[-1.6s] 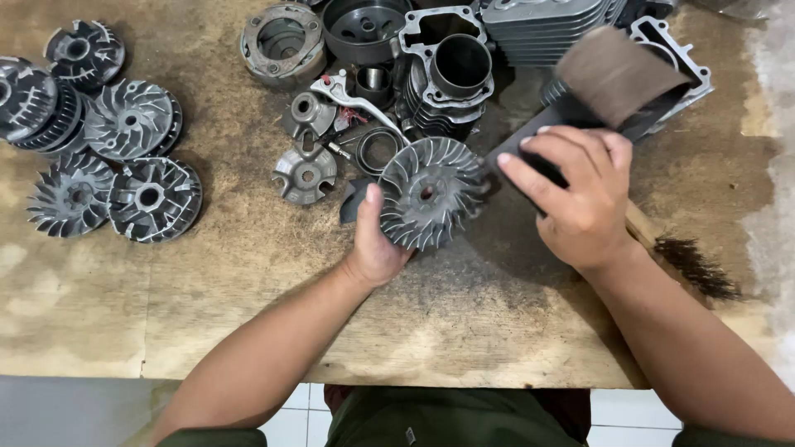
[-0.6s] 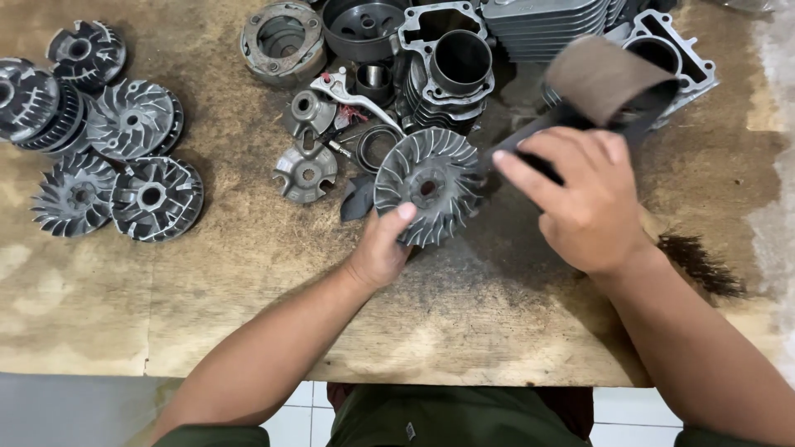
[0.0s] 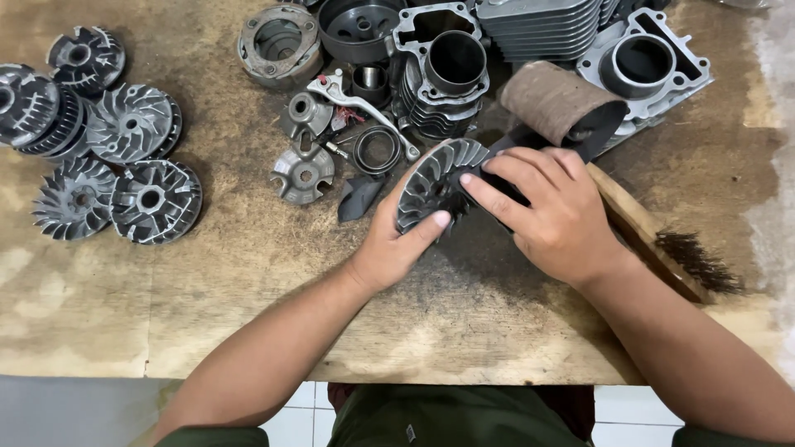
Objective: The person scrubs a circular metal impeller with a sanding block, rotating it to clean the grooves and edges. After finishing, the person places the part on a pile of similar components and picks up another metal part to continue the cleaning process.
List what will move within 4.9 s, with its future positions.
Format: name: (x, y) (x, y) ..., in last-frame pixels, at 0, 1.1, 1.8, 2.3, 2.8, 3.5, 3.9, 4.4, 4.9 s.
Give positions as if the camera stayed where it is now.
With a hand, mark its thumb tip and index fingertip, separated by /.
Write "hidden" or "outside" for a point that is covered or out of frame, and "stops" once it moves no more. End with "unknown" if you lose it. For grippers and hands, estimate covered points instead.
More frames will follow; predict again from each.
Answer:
round finned metal impeller: (441, 185) (423, 174) (443, 180) (428, 172) (430, 174) (411, 157) (414, 152) (429, 161) (439, 176)
curled roll of brown sandpaper: (556, 119) (651, 85) (566, 116) (602, 120) (602, 132) (570, 214) (595, 107) (593, 93) (554, 96)
left hand: (454, 216)/(443, 149) (422, 193)/(414, 169) (450, 199)/(442, 157) (424, 198)/(417, 159) (427, 197)/(424, 160) (352, 170)/(398, 129) (335, 150)/(418, 117) (367, 157)/(429, 128) (403, 171)/(448, 130)
right hand: (514, 190)/(461, 175) (570, 143)/(521, 117) (501, 203)/(457, 185) (539, 189)/(509, 152) (527, 180)/(506, 156) (526, 279)/(507, 250) (512, 179)/(480, 144) (516, 169)/(484, 140) (487, 173)/(464, 162)

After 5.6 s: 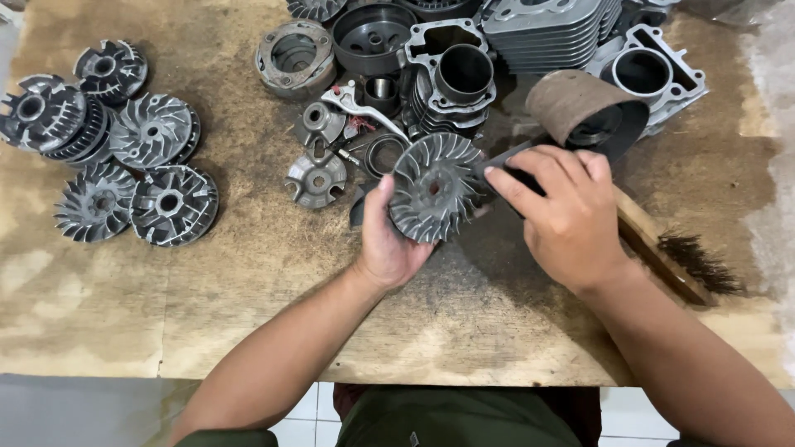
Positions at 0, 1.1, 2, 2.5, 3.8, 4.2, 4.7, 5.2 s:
round finned metal impeller: (436, 187) (438, 194) (438, 192) (445, 197) (443, 197) (424, 187) (438, 190) (418, 179)
curled roll of brown sandpaper: (580, 119) (592, 121) (586, 124) (566, 125) (548, 140) (588, 127) (536, 141) (564, 140)
left hand: (387, 176)/(439, 146) (380, 177)/(440, 160) (388, 178)/(443, 163) (399, 186)/(455, 174) (404, 185)/(456, 182) (365, 173)/(420, 149) (393, 180)/(443, 170) (356, 170)/(396, 141)
right hand: (522, 188)/(492, 164) (542, 185)/(506, 162) (537, 189)/(505, 165) (513, 183)/(484, 172) (500, 195)/(473, 181) (535, 185)/(502, 158) (489, 210)/(462, 185) (519, 197)/(486, 173)

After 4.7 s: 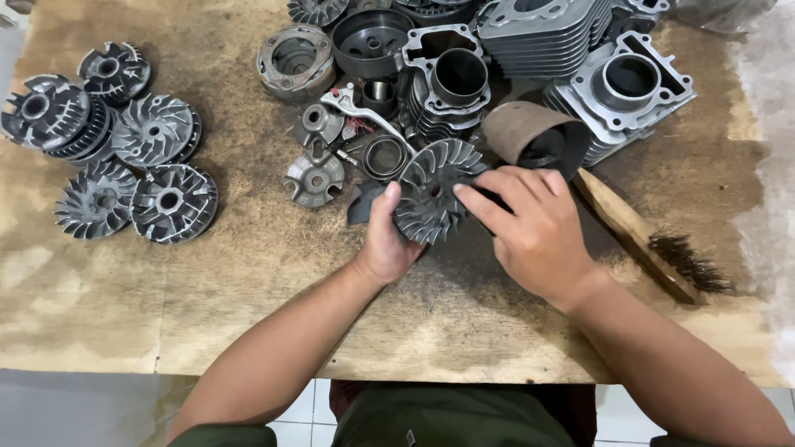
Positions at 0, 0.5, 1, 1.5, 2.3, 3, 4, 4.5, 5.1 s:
round finned metal impeller: (437, 190) (418, 180) (428, 187) (435, 185) (424, 178) (413, 169) (410, 164) (424, 173) (446, 183)
curled roll of brown sandpaper: (533, 142) (560, 140) (547, 143) (552, 151) (561, 153) (559, 163) (566, 167) (561, 168) (549, 171)
left hand: (393, 180)/(442, 170) (356, 170)/(396, 142) (375, 182)/(409, 152) (387, 173)/(424, 147) (364, 161)/(414, 137) (354, 161)/(400, 135) (351, 161)/(397, 128) (382, 170)/(416, 151) (465, 217)/(459, 182)
right hand: (487, 209)/(461, 184) (518, 197)/(484, 173) (506, 197)/(476, 178) (501, 199)/(474, 183) (510, 198)/(479, 179) (504, 197)/(485, 181) (504, 200)/(487, 185) (504, 199)/(484, 186) (490, 205)/(472, 187)

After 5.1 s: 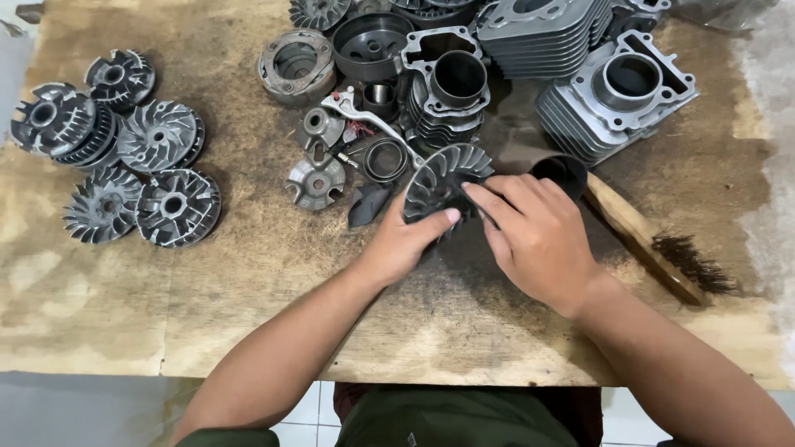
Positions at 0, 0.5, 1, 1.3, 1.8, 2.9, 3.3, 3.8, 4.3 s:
round finned metal impeller: (443, 184) (415, 170) (422, 179) (404, 164) (415, 159) (446, 202) (431, 192) (438, 200) (429, 192)
curled roll of brown sandpaper: (544, 170) (556, 169) (547, 177) (547, 175) (557, 144) (554, 132) (601, 111) (529, 128) (579, 117)
left hand: (463, 217)/(456, 182) (421, 179)/(417, 162) (435, 193)/(435, 178) (403, 177)/(391, 163) (409, 176)/(407, 156) (400, 165)/(452, 155) (383, 171)/(426, 152) (397, 179)/(435, 166) (377, 167)/(423, 150)
right hand: (486, 205)/(467, 187) (497, 203)/(480, 189) (489, 205)/(479, 191) (490, 208)/(478, 194) (509, 194)/(477, 178) (501, 190)/(477, 183) (535, 169)/(504, 154) (494, 198)/(456, 197) (539, 182)/(489, 165)

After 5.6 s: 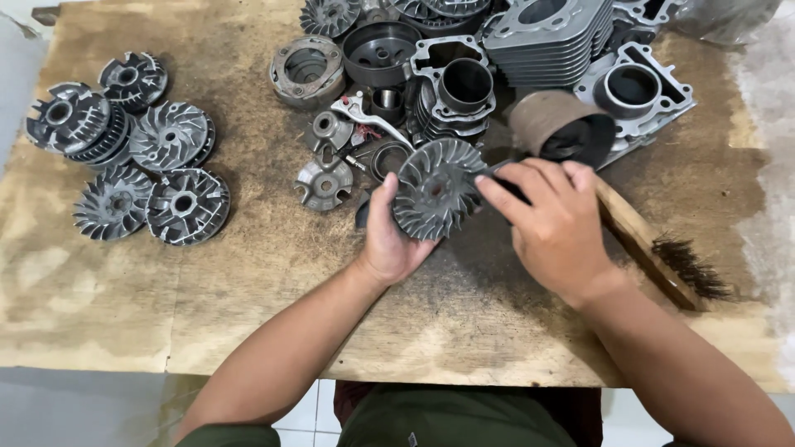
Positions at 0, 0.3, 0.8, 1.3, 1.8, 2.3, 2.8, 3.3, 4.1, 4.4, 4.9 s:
round finned metal impeller: (439, 189) (433, 188) (434, 184) (447, 190) (439, 188) (447, 190) (431, 181) (445, 190) (444, 190) (421, 176) (438, 184)
curled roll of brown sandpaper: (558, 133) (573, 133) (567, 142) (572, 136) (592, 133) (556, 137) (585, 133) (544, 144) (530, 152) (566, 149) (546, 154)
left hand: (385, 162)/(433, 146) (377, 163)/(429, 141) (382, 164)/(425, 148) (403, 168)/(450, 155) (395, 171)/(438, 153) (406, 187)/(440, 170) (380, 166)/(421, 145) (406, 182)/(440, 165) (400, 174)/(438, 155) (359, 155)/(407, 131) (390, 165)/(429, 148)
right hand: (514, 193)/(479, 178) (525, 190)/(492, 170) (516, 194)/(497, 178) (521, 188)/(491, 174) (531, 184)/(503, 164) (501, 197)/(472, 184) (522, 184)/(498, 166) (500, 202)/(468, 188) (491, 209)/(461, 192) (515, 196)/(493, 172) (497, 201)/(478, 187)

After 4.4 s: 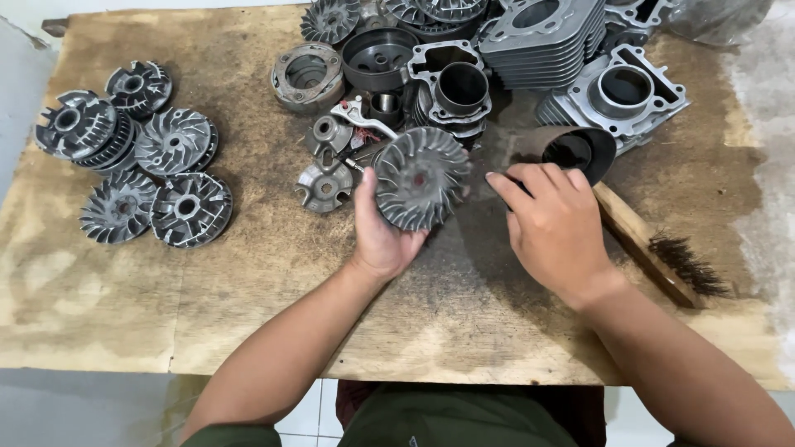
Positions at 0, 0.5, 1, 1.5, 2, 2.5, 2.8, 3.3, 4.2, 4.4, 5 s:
round finned metal impeller: (421, 179) (439, 188) (446, 195) (422, 180) (432, 186) (424, 177) (438, 182) (442, 186) (435, 197) (429, 191) (445, 193)
curled roll of brown sandpaper: (565, 151) (546, 157) (545, 164) (557, 171) (553, 174) (553, 178) (548, 180) (549, 180) (568, 155) (583, 147) (554, 143)
left hand: (360, 158)/(408, 135) (391, 169)/(430, 151) (406, 189)/(438, 167) (371, 162)/(408, 135) (381, 168)/(419, 147) (364, 160)/(406, 138) (385, 177)/(422, 154) (393, 176)/(438, 161) (378, 167)/(434, 154) (373, 165)/(429, 151) (401, 173)/(445, 161)
right hand: (515, 199)/(493, 175) (497, 203)/(478, 190) (491, 206)/(472, 190) (498, 207)/(483, 192) (484, 209)/(481, 195) (484, 208)/(485, 198) (483, 207)/(483, 194) (486, 210)/(479, 185) (513, 200)/(489, 189) (524, 191)/(497, 181) (510, 200)/(476, 190)

